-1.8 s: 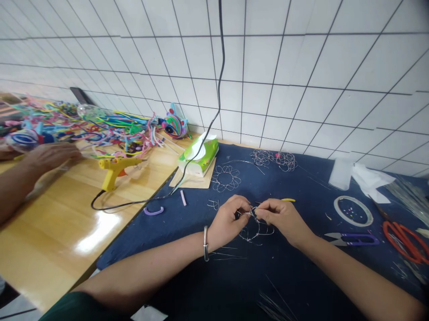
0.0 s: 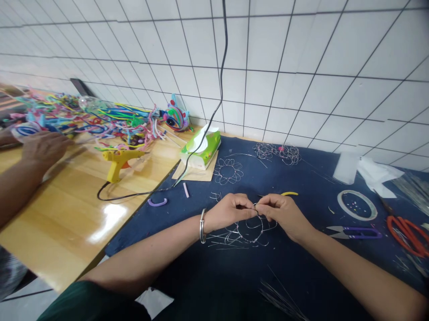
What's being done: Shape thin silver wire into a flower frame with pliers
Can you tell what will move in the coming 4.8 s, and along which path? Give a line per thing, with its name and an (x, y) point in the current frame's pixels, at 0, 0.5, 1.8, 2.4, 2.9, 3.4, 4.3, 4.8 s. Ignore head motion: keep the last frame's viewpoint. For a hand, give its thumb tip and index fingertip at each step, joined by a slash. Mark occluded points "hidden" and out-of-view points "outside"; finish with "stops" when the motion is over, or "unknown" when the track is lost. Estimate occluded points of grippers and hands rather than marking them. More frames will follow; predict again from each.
silver wire flower frame: (250, 227) (251, 227) (245, 216) (243, 209) stops
yellow-handled pliers: (285, 195) (285, 195) (285, 195) (279, 195) (265, 199) (267, 195) (264, 199) (260, 199)
left hand: (258, 214)/(258, 216) (258, 214)/(258, 214) (250, 199)/(254, 202) (245, 191)/(248, 195) (243, 189)/(247, 191) (244, 190)/(248, 192) (244, 191)/(249, 192) (238, 190)/(246, 191)
right hand: (260, 208)/(259, 210) (259, 208)/(260, 209) (306, 226)/(301, 202) (282, 204)/(280, 195) (270, 206)/(269, 201) (272, 203)/(270, 195) (270, 206)/(267, 198) (266, 207)/(263, 199)

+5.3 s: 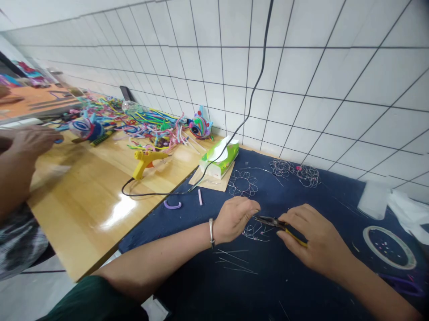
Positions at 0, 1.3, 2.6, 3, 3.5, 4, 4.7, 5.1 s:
silver wire flower frame: (256, 227) (256, 225) (258, 221) (258, 222) (258, 223) (258, 220) (258, 217) (252, 207)
yellow-handled pliers: (282, 226) (280, 227) (282, 229) (281, 229) (282, 229) (284, 227) (287, 229) (293, 227)
left hand: (254, 210)/(259, 213) (254, 215)/(259, 215) (254, 215)/(258, 213) (255, 215)/(258, 215) (254, 216)/(258, 216) (254, 213)/(258, 213) (251, 206)/(255, 209) (244, 196)/(249, 197)
right hand: (284, 233)/(281, 224) (286, 235)/(278, 225) (285, 235)/(280, 225) (285, 236)/(282, 230) (285, 236)/(283, 232) (287, 233)/(285, 229) (287, 237)/(289, 226) (253, 259)/(254, 261)

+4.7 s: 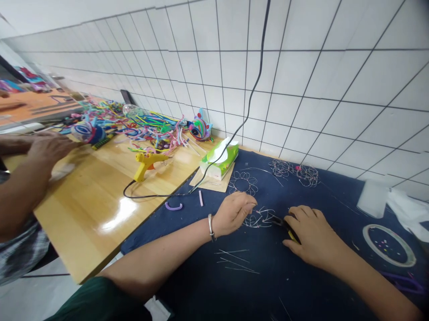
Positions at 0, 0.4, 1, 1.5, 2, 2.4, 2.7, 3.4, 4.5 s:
silver wire flower frame: (258, 216) (252, 206) (239, 187) (240, 187) (248, 202) (253, 203) (254, 205) (251, 204) (254, 210)
small bent wire piece: hidden hidden hidden (233, 201) (250, 236) (247, 234) (251, 227) (258, 215) (257, 222)
left hand: (251, 205)/(255, 208) (244, 196)/(249, 196) (227, 176)/(231, 175) (228, 179)/(233, 177) (239, 191)/(244, 191) (244, 194)/(250, 193) (247, 196)/(252, 197) (247, 188)/(247, 196) (250, 196)/(250, 200)
right hand: (287, 236)/(290, 225) (254, 258)/(255, 259) (245, 230)/(243, 230) (229, 210)/(228, 206) (258, 234)/(257, 235) (252, 232)/(250, 236) (256, 229)/(252, 231) (264, 218)/(261, 220) (265, 224)/(259, 226)

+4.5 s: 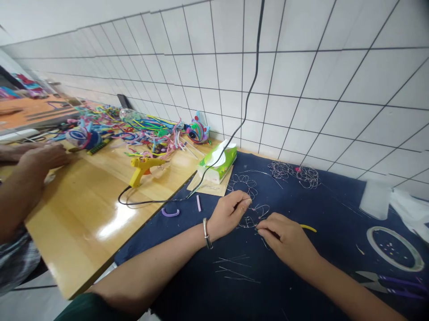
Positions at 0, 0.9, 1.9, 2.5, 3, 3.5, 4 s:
silver wire flower frame: (253, 216) (257, 226) (257, 233) (257, 233) (256, 233) (252, 222) (251, 217)
small bent wire piece: (257, 228) (260, 219) (262, 223) (262, 224) (261, 223) (266, 214) (265, 215)
left hand: (248, 201)/(249, 206) (256, 214)/(258, 218) (261, 226)/(260, 224) (251, 225)/(255, 227) (250, 222)/(256, 227) (250, 213)/(253, 216) (250, 209)/(252, 212)
right hand: (265, 230)/(258, 233) (269, 224)/(264, 224) (271, 225)/(269, 230) (270, 225)/(269, 231) (271, 224)/(269, 231) (275, 216)/(269, 219) (273, 218)/(269, 220)

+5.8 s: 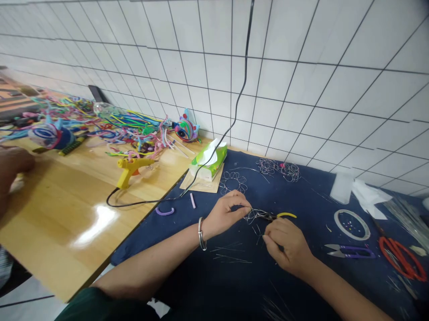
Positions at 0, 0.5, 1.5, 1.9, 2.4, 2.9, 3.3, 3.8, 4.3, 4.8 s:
silver wire flower frame: (255, 216) (255, 218) (252, 218) (250, 219) (249, 221) (246, 224) (245, 228) (246, 231) (247, 233) (249, 227)
small bent wire piece: (261, 235) (256, 227) (250, 220) hidden hidden hidden hidden hidden hidden hidden
left hand: (249, 209)/(252, 210) (251, 211)/(254, 210) (251, 212)/(255, 214) (249, 211)/(254, 213) (251, 213)/(255, 215) (251, 211)/(252, 217) (251, 214)/(252, 216) (253, 220)/(254, 218) (252, 225)/(252, 222) (247, 218)/(246, 215)
right hand: (269, 239)/(271, 247) (266, 236)/(258, 225) (256, 223)/(253, 212) (250, 221)/(251, 210) (252, 218)/(252, 214) (252, 221)/(252, 218) (255, 220)/(253, 217) (256, 220)/(255, 218) (257, 222)/(254, 221) (265, 216)/(263, 207)

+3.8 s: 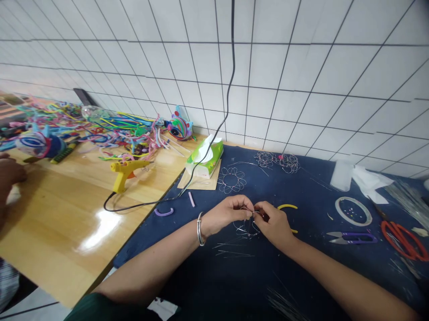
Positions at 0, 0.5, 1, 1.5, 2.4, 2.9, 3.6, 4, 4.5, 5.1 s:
silver wire flower frame: (247, 226) (247, 228) (248, 221) (245, 213) (245, 217) (246, 220) (245, 222) (246, 224) stops
left hand: (252, 215)/(254, 212) (251, 219)/(251, 216) (246, 213)/(245, 210) (242, 207)/(241, 204) (244, 212)/(244, 210) (245, 214)/(246, 211) (246, 218)/(248, 213) stops
right hand: (257, 214)/(255, 212) (257, 215)/(254, 215) (265, 209)/(262, 200) (266, 235)/(265, 234) (267, 226)/(262, 225) (262, 215)/(254, 217) (258, 205)/(251, 211) (257, 206)/(251, 212) (254, 209)/(251, 213) (252, 207)/(251, 212)

